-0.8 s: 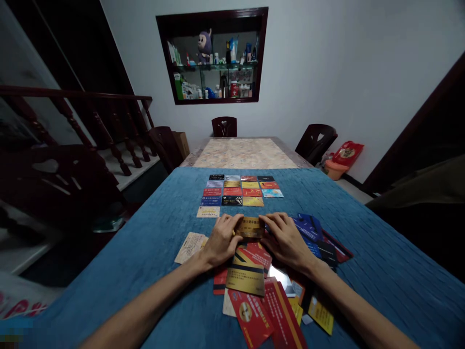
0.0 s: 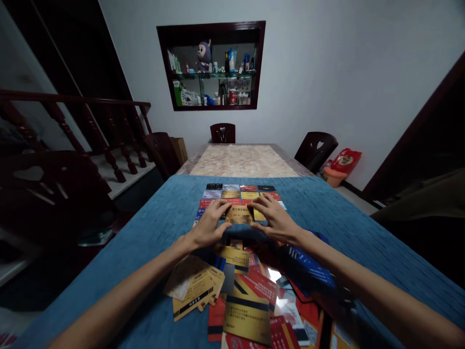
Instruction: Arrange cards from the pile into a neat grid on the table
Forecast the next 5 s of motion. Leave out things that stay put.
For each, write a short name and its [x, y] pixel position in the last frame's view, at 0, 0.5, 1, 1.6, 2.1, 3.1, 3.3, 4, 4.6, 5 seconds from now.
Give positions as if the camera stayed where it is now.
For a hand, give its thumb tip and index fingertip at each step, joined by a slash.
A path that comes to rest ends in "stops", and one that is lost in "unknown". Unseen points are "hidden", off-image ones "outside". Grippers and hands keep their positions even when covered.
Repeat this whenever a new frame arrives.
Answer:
gold card: [240, 215] [232, 196] stops
left hand: [229, 223]/[236, 206] [224, 200]/[227, 193] [225, 196]/[228, 192] [225, 197]/[228, 195] [225, 196]/[228, 198] [240, 213]/[246, 211] [248, 225]/[256, 222] [296, 249]/[303, 245] [291, 254]/[302, 251] [292, 251]/[301, 252]
right hand: [249, 224]/[245, 208] [240, 200]/[237, 193] [238, 196]/[236, 193] [238, 197]/[236, 194] [239, 196]/[236, 195] [267, 207]/[261, 204] [279, 218]/[272, 216] [310, 258]/[305, 245] [315, 261]/[304, 252] [317, 257]/[307, 251]

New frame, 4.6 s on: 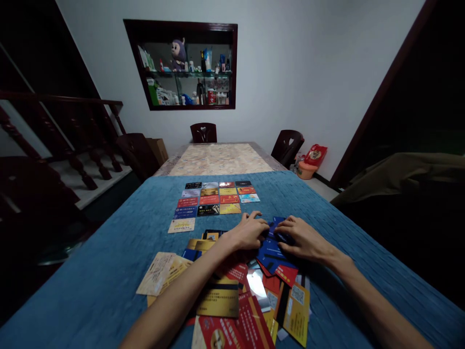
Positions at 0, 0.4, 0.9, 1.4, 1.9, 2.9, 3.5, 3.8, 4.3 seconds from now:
blue card: [275, 230] [274, 231] [275, 231] [274, 228] [269, 225] [253, 219] [216, 215] [199, 212] [184, 211]
left hand: [260, 240]/[270, 236] [261, 237]/[269, 237] [260, 225]/[268, 227] [259, 226]/[268, 225] [256, 221]/[265, 221] [240, 223]/[250, 208] [208, 223]/[214, 209] [192, 218]/[198, 207] [177, 217]/[183, 210]
right hand: [279, 243]/[272, 237] [280, 239]/[273, 236] [289, 234]/[277, 228] [285, 231]/[274, 220] [280, 230]/[273, 215] [265, 224]/[260, 209] [228, 222]/[224, 207] [212, 217]/[208, 207] [196, 215]/[194, 208]

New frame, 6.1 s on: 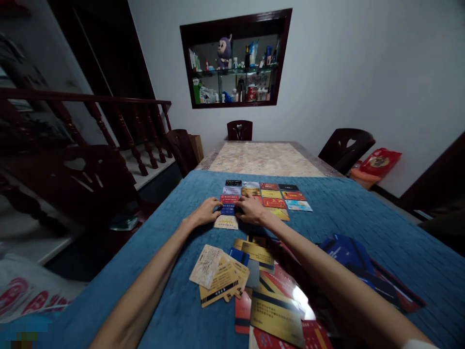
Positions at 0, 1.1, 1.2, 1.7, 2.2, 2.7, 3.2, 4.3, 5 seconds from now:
beige printed card: [206, 265] [206, 265] [206, 265] [217, 267] [224, 268] [221, 257] [222, 251] [226, 236] [225, 224]
left hand: [219, 212]/[224, 208] [219, 226]/[224, 225] [219, 230]/[224, 229] [222, 266]/[216, 260] [219, 279]/[218, 262] [210, 259]/[211, 262] [206, 252]/[208, 254] [211, 235]/[216, 234] [213, 229]/[220, 209]
right hand: [238, 214]/[236, 209] [221, 275]/[215, 263] [224, 274]/[221, 263] [227, 273]/[230, 264] [233, 273]/[235, 269] [236, 253]/[232, 255] [241, 249]/[229, 242] [239, 243]/[233, 228] [240, 232]/[235, 213]

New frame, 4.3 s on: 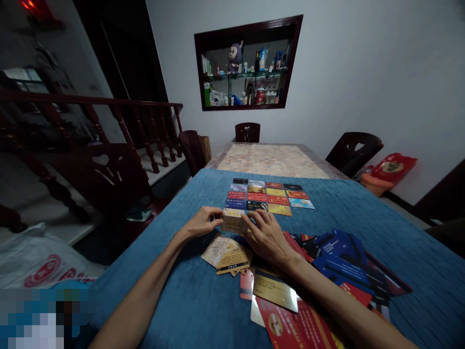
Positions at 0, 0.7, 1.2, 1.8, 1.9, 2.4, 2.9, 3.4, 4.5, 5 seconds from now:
beige printed card: [234, 222] [234, 213] stops
left hand: [221, 221]/[225, 221] [223, 218]/[229, 201] [222, 216]/[227, 202] [223, 219]/[229, 211] [222, 219]/[228, 214] [223, 219]/[227, 218] [223, 218]/[226, 220] [224, 217]/[227, 218] [229, 226]/[230, 229] [236, 235]/[234, 241]
right hand: [245, 230]/[240, 217] [246, 221]/[242, 205] [243, 218]/[240, 207] [244, 222]/[241, 215] [244, 222]/[242, 216] [244, 222]/[242, 218] [243, 221]/[242, 220] [241, 222]/[241, 219] [241, 241]/[236, 234] [239, 275]/[238, 261]

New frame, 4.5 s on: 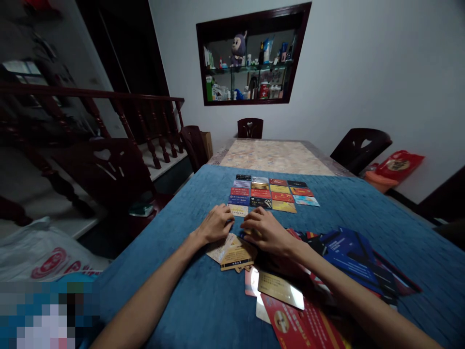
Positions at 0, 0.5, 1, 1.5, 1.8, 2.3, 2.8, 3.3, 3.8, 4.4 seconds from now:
yellow card with black stripe: [237, 256] [233, 258] [237, 254] [243, 242] [249, 235] [252, 234] [250, 233] [248, 231] [248, 229] [253, 225]
left hand: [232, 222]/[233, 225] [239, 231]/[237, 237] [244, 235]/[241, 243] [246, 241]/[245, 241] [240, 233]/[243, 235] [239, 230]/[242, 231] [239, 231]/[242, 232] [237, 228]/[240, 230] [237, 227]/[240, 228] [242, 224]/[246, 215]
right hand: [245, 237]/[240, 230] [244, 271]/[242, 257] [252, 264]/[252, 265] [258, 240]/[260, 247] [259, 234]/[259, 238] [264, 235]/[255, 231] [263, 238]/[253, 230] [262, 239]/[250, 224] [261, 234]/[253, 225] [265, 231]/[259, 219]

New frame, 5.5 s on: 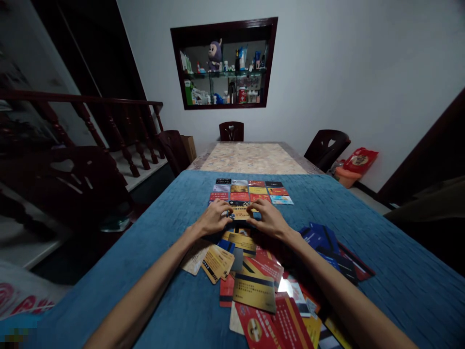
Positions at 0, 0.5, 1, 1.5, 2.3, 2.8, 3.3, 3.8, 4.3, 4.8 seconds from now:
dark card with yellow panel: [243, 232] [243, 232] [243, 232] [243, 232] [246, 232] [248, 233] [250, 234] [251, 229] [256, 225] [262, 239]
left hand: [230, 220]/[234, 214] [231, 222]/[234, 219] [231, 222]/[234, 218] [231, 220]/[234, 220] [236, 229]/[238, 234] [241, 226]/[244, 227] [242, 226]/[246, 230] [245, 223]/[250, 224] [247, 224]/[253, 219] [252, 229]/[257, 226]
right hand: [249, 219]/[248, 215] [246, 224]/[247, 220] [246, 221]/[247, 220] [249, 221]/[249, 221] [252, 231]/[252, 231] [255, 231]/[258, 233] [259, 239]/[257, 235] [251, 233]/[246, 229] [262, 218]/[265, 218] [268, 229]/[274, 234]

